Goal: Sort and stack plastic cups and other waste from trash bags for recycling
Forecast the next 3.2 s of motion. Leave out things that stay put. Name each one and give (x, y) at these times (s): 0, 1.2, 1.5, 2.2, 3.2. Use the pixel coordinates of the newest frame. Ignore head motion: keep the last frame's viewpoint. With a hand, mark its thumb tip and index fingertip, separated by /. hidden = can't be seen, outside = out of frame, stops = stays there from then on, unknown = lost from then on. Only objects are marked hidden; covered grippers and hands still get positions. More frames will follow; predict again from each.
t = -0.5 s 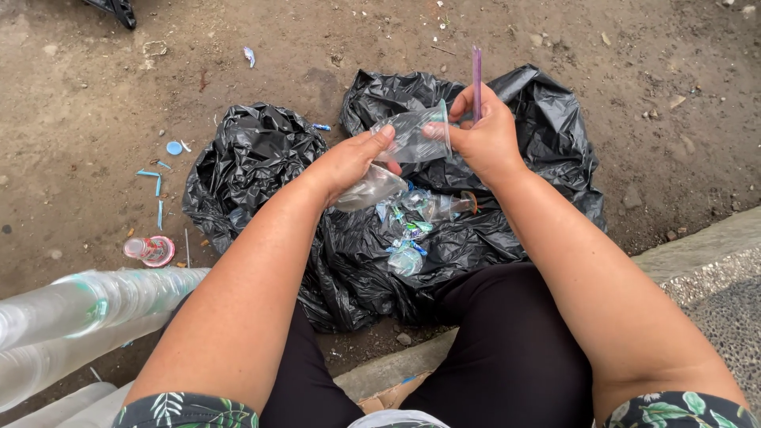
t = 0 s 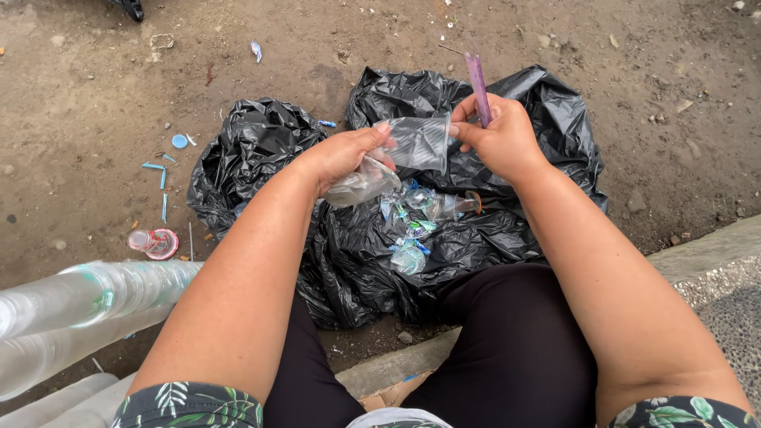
clear plastic cup with green lid remnant: (417, 143) (392, 115) (397, 112) (408, 144) (400, 147)
clear plastic cup: (361, 184) (403, 185) (399, 182) hidden hidden
purple box cutter: (479, 92) (433, 107) (437, 108) (449, 112) (418, 94)
left hand: (386, 126)/(390, 147) (397, 149)/(392, 160) (393, 143)/(390, 154) (402, 162)/(361, 154) (374, 145)/(375, 153)
right hand: (448, 131)/(455, 119) (412, 147)/(422, 147) (411, 151)/(427, 150) (434, 146)/(438, 137) (426, 105)/(432, 111)

